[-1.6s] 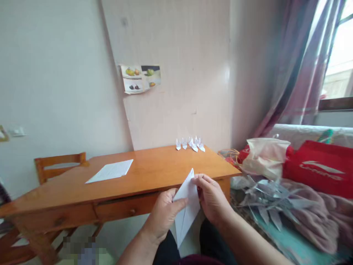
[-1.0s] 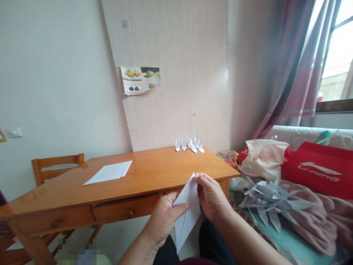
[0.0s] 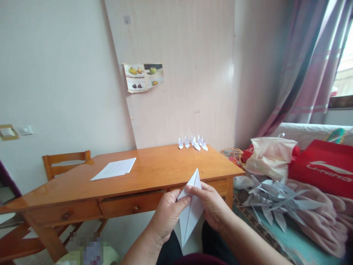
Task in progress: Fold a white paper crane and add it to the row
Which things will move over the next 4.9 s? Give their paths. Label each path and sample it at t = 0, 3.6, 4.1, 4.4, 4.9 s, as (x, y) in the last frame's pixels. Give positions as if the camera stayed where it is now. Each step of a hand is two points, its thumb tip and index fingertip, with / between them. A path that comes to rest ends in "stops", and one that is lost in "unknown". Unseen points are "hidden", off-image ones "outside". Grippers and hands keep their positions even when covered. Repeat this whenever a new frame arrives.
white diamond-shaped folded paper: (190, 206) hidden hidden hidden (181, 201)

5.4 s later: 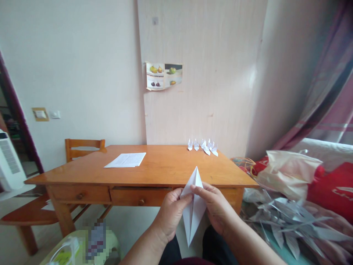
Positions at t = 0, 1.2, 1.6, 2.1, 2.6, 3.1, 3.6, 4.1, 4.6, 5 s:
white diamond-shaped folded paper: (194, 202) (198, 210) (196, 209) (186, 195) (190, 199) (196, 203) (194, 202) (197, 197) (201, 198) (211, 194)
left hand: (195, 194)/(198, 190) (202, 206)/(204, 204) (200, 204)/(202, 202) (188, 190)/(189, 183) (192, 193)/(194, 186) (200, 201)/(201, 196) (198, 198)/(200, 194) (197, 191)/(199, 189) (193, 185)/(196, 188) (211, 173)/(208, 177)
right hand: (194, 186)/(190, 186) (202, 175)/(198, 175) (208, 167)/(202, 166) (193, 184)/(192, 192) (194, 183)/(194, 190) (201, 174)/(202, 178) (202, 174)/(198, 178) (197, 183)/(192, 186) (200, 182)/(196, 185) (209, 186)/(204, 187)

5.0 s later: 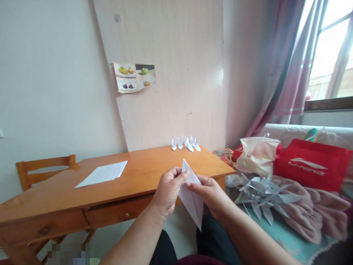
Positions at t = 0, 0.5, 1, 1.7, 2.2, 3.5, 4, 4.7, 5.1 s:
white diamond-shaped folded paper: (191, 191) (208, 182) (209, 185) (202, 189) (202, 191) (184, 177) (189, 181) (184, 176) (177, 174)
left hand: (189, 171)/(188, 175) (210, 168)/(207, 170) (212, 173)/(211, 172) (206, 175)/(204, 171) (205, 176)/(204, 176) (186, 166)/(184, 166) (191, 167)/(190, 167) (185, 165)/(182, 165) (179, 163)/(177, 163)
right hand: (188, 185)/(185, 186) (207, 186)/(203, 186) (213, 183)/(210, 189) (210, 182)/(209, 194) (207, 184)/(207, 194) (199, 201)/(203, 208) (201, 185)/(201, 194) (193, 201)/(198, 208) (198, 194)/(202, 203)

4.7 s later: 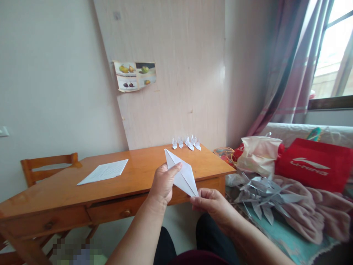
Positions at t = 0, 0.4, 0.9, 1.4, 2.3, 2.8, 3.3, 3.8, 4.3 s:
white diamond-shaped folded paper: (183, 174) (176, 173) (174, 166) stops
left hand: (183, 163)/(181, 163) (178, 162)/(176, 162) (177, 158)/(175, 159) (173, 155)/(171, 158) (163, 162)/(163, 161) (171, 166)/(174, 167) stops
right hand: (191, 200)/(196, 206) (197, 192)/(200, 201) (180, 164)/(181, 170) (175, 165)/(177, 168) (177, 165)/(178, 164) (176, 163)/(176, 163) (177, 156)/(174, 155) (171, 175)/(174, 165) (174, 174)/(177, 164)

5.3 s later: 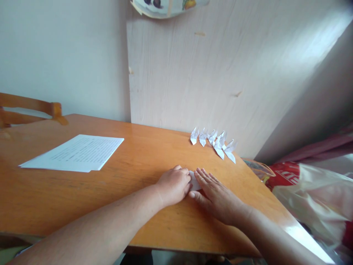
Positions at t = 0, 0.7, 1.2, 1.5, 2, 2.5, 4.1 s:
left hand: (192, 185)/(190, 186) (191, 185)/(191, 184) (191, 185)/(189, 186) (191, 186)/(192, 183) (191, 185)/(194, 178) (228, 201)/(203, 173) (207, 190)/(188, 169)
right hand: (192, 196)/(195, 174) (208, 205)/(208, 181) (201, 180)/(198, 169) (191, 196)/(191, 175) (190, 201)/(191, 175) unknown

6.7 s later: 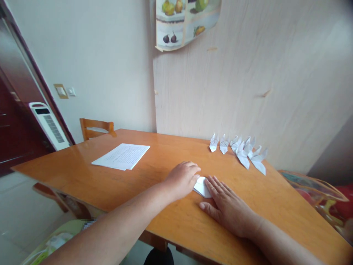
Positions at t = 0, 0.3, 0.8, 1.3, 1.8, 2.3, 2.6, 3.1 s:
left hand: (199, 177)/(201, 173) (200, 186)/(208, 185) (200, 187)/(211, 182) (200, 186)/(209, 186) (200, 186)/(208, 186) (201, 185)/(208, 188) (198, 193)/(204, 187) (199, 191)/(203, 190)
right hand: (201, 205)/(205, 181) (200, 205)/(205, 181) (202, 206)/(207, 180) (219, 211)/(219, 184) (242, 176)/(238, 178) (218, 189)/(209, 188) (216, 196)/(209, 192) (214, 197)/(210, 195)

